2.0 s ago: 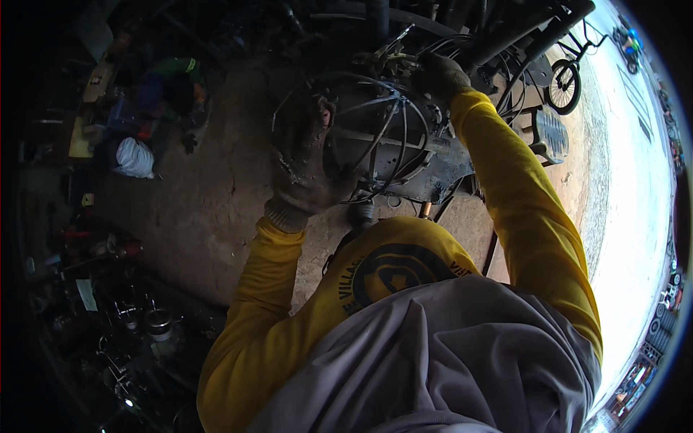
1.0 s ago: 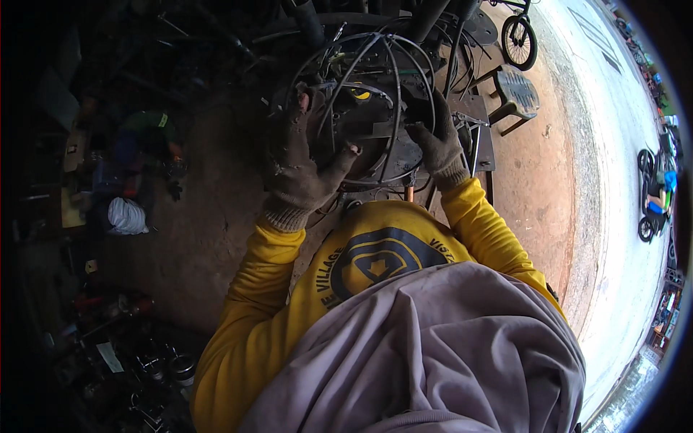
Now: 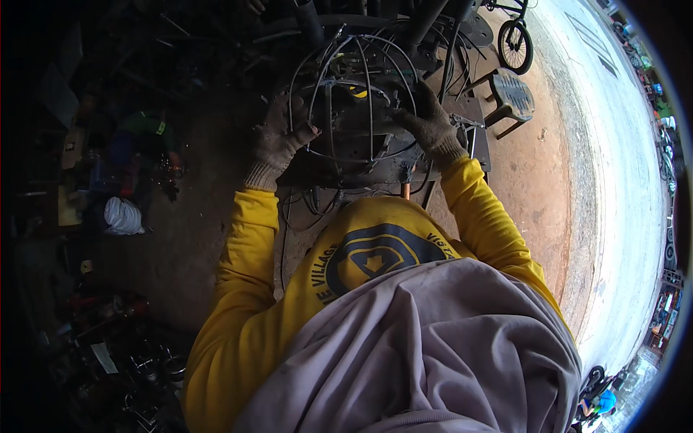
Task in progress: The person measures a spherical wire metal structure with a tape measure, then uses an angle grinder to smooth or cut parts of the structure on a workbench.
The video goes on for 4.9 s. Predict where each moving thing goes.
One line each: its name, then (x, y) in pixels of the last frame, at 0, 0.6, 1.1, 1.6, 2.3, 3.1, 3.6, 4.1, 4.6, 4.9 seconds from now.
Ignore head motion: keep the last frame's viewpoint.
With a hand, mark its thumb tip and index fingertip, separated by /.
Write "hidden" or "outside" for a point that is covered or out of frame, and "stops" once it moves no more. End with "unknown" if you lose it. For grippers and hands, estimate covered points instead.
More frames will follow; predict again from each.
spherical wire metal cage: (355, 103) (349, 105) (346, 113) (346, 107) (348, 106) (351, 108) (356, 113) (359, 117) stops
left hand: (307, 119)/(300, 99) (302, 123)/(288, 100) (301, 125)/(284, 106) (284, 112)/(279, 99) (276, 113)/(279, 97) (297, 112)/(284, 94) (300, 117)/(290, 101) (301, 123)/(295, 106) (301, 121)/(295, 105) (296, 111)/(292, 101)
right hand: (395, 114)/(414, 83) (387, 110)/(402, 80) (381, 115)/(400, 84) (384, 111)/(404, 85) (388, 112)/(407, 84) (390, 113)/(410, 86) (396, 122)/(416, 95) (396, 129)/(421, 103) (393, 129)/(421, 97) (388, 121)/(421, 88)

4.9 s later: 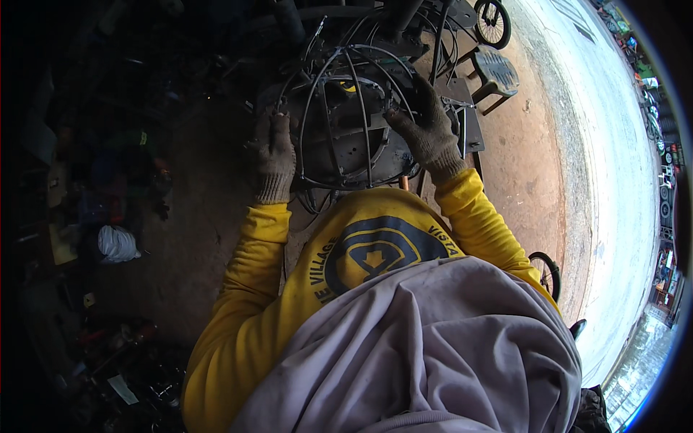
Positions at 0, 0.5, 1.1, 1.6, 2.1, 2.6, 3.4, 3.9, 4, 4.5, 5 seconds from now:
spherical wire metal cage: (349, 117) (349, 119) (352, 120) (356, 118) (357, 116) (369, 117) (370, 110) (357, 117) (354, 117) (348, 113) (347, 117)
left hand: (284, 116)/(277, 105) (283, 117)/(280, 106) (290, 115)/(285, 104) (294, 107)/(292, 101) (291, 105)/(288, 96) (282, 83)/(284, 67) (351, 144)/(307, 73) (359, 157)/(324, 80) (351, 151)/(319, 81) (354, 138)/(314, 77) (352, 138)/(317, 83)
right hand: (385, 115)/(413, 77) (388, 100)/(407, 63) (393, 105)/(413, 69) (399, 106)/(420, 70) (401, 114)/(425, 67) (432, 155)/(441, 91) (455, 99)/(426, 105) (453, 92)/(416, 93) (440, 94)/(414, 94) (358, 152)/(369, 116) (402, 122)/(438, 93)

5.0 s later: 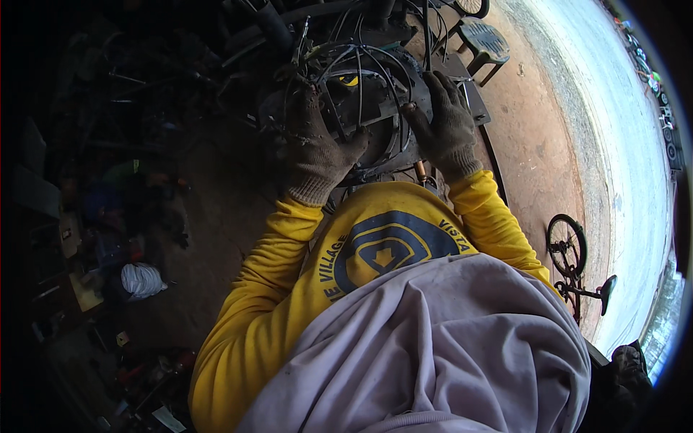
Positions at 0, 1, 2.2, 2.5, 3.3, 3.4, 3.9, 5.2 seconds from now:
spherical wire metal cage: (351, 111) (331, 107) (337, 124) stops
orange angle grinder: (420, 170) hidden (402, 141) (439, 159) (487, 114) (486, 111) (488, 115) (490, 119)
left hand: (360, 131)/(315, 82) (374, 133)/(331, 86) (340, 139)/(339, 85) (389, 166)/(384, 121) (516, 164)/(510, 138) (509, 158)/(501, 131) (508, 149)/(502, 124) (359, 121)/(347, 75)
right hand: (406, 106)/(436, 71) (399, 110)/(389, 98) (412, 173)/(417, 172) (442, 219)/(450, 214) (474, 204)/(459, 173) (471, 198)/(460, 171) (484, 185)/(470, 160) (490, 126)/(489, 107)

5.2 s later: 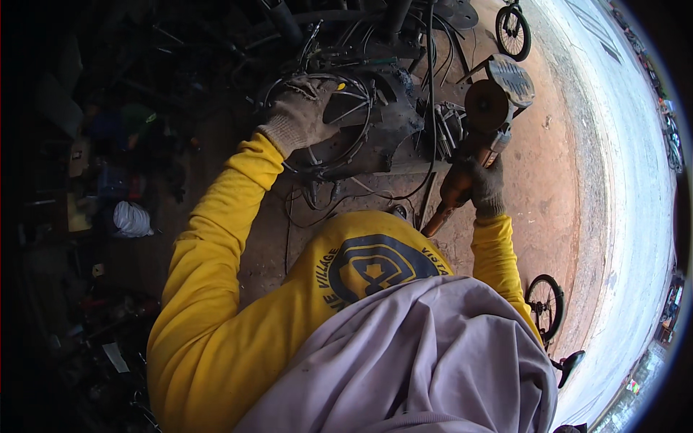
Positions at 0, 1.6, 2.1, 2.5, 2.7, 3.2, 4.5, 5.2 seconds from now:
spherical wire metal cage: (316, 121) (324, 57) (339, 55) (342, 54) (341, 54) (339, 54) (342, 136) (336, 135)
orange angle grinder: (474, 152) (436, 152) (435, 148) (435, 146) (436, 145) (433, 148) (452, 158) (447, 154)
left hand: (333, 123)/(331, 80) (335, 87)/(338, 44) (344, 90)/(356, 54) (347, 92)/(363, 56) (345, 93)/(361, 57) (343, 93)/(359, 60) (380, 168)/(356, 143) (378, 170)/(357, 150)
right hand: (468, 157)/(474, 139) (419, 171)/(438, 135) (419, 165)/(434, 131) (418, 164)/(434, 128) (413, 162)/(435, 125) (409, 164)/(430, 129) (449, 176)/(438, 148) (447, 175)/(435, 145)

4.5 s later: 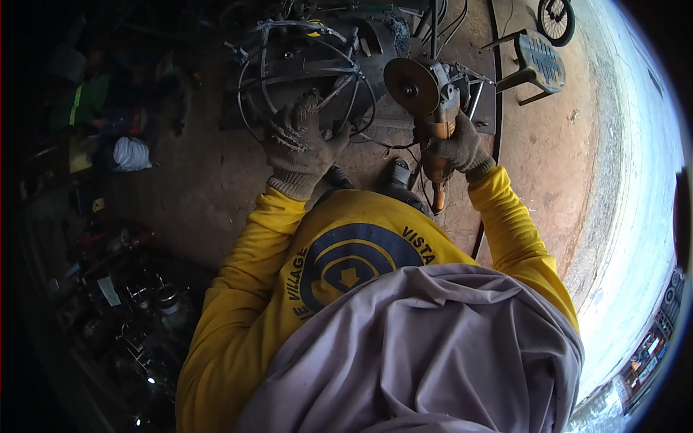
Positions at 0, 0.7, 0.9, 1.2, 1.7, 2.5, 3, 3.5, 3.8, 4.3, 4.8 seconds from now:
orange angle grinder: (436, 124) (431, 118) (430, 117) (429, 114) (430, 106) (431, 106) (428, 101) (429, 110) (453, 111) (444, 116) (453, 122)
left hand: (344, 124)/(316, 95) (345, 125)/(321, 102) (346, 126)/(321, 103) (345, 125)/(325, 102) (348, 124)/(326, 105) (349, 126)/(330, 102) (346, 122)/(330, 100) (352, 125)/(331, 101) (346, 124)/(326, 101) (348, 123)/(326, 98) (362, 125)/(332, 85)
right hand: (428, 144)/(423, 109) (425, 142)/(420, 106) (422, 140)/(419, 104) (422, 137)/(417, 104) (422, 135)/(417, 93) (419, 135)/(417, 90) (416, 132)/(414, 86) (422, 137)/(417, 97) (442, 132)/(443, 100) (434, 140)/(434, 107) (439, 142)/(445, 110)

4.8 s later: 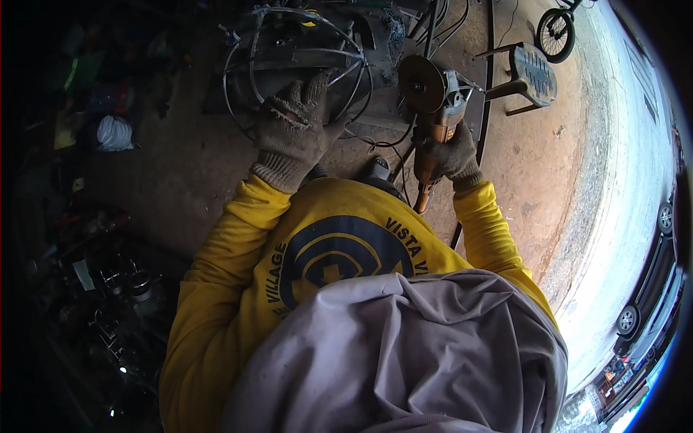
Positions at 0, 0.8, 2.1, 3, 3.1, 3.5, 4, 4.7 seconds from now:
spherical wire metal cage: (296, 76) (296, 71) (293, 59) (293, 59) (294, 57) (303, 58) (298, 66) (299, 66)
orange angle grinder: (437, 123) (435, 127) (450, 115) (460, 103) (460, 105) (448, 117) (431, 123) (427, 122)
left hand: (345, 118)/(319, 75) (334, 119)/(319, 84) (380, 152)/(388, 118) (344, 79)/(328, 19) (327, 75)/(308, 21) (316, 109)/(299, 64) (313, 117)/(290, 80) (313, 117)/(297, 81)
right hand: (422, 142)/(430, 112) (418, 143)/(429, 111) (433, 123)/(446, 97) (457, 104)/(458, 76) (455, 105)/(457, 79) (428, 136)/(441, 103) (412, 155)/(429, 112) (412, 152)/(432, 107)

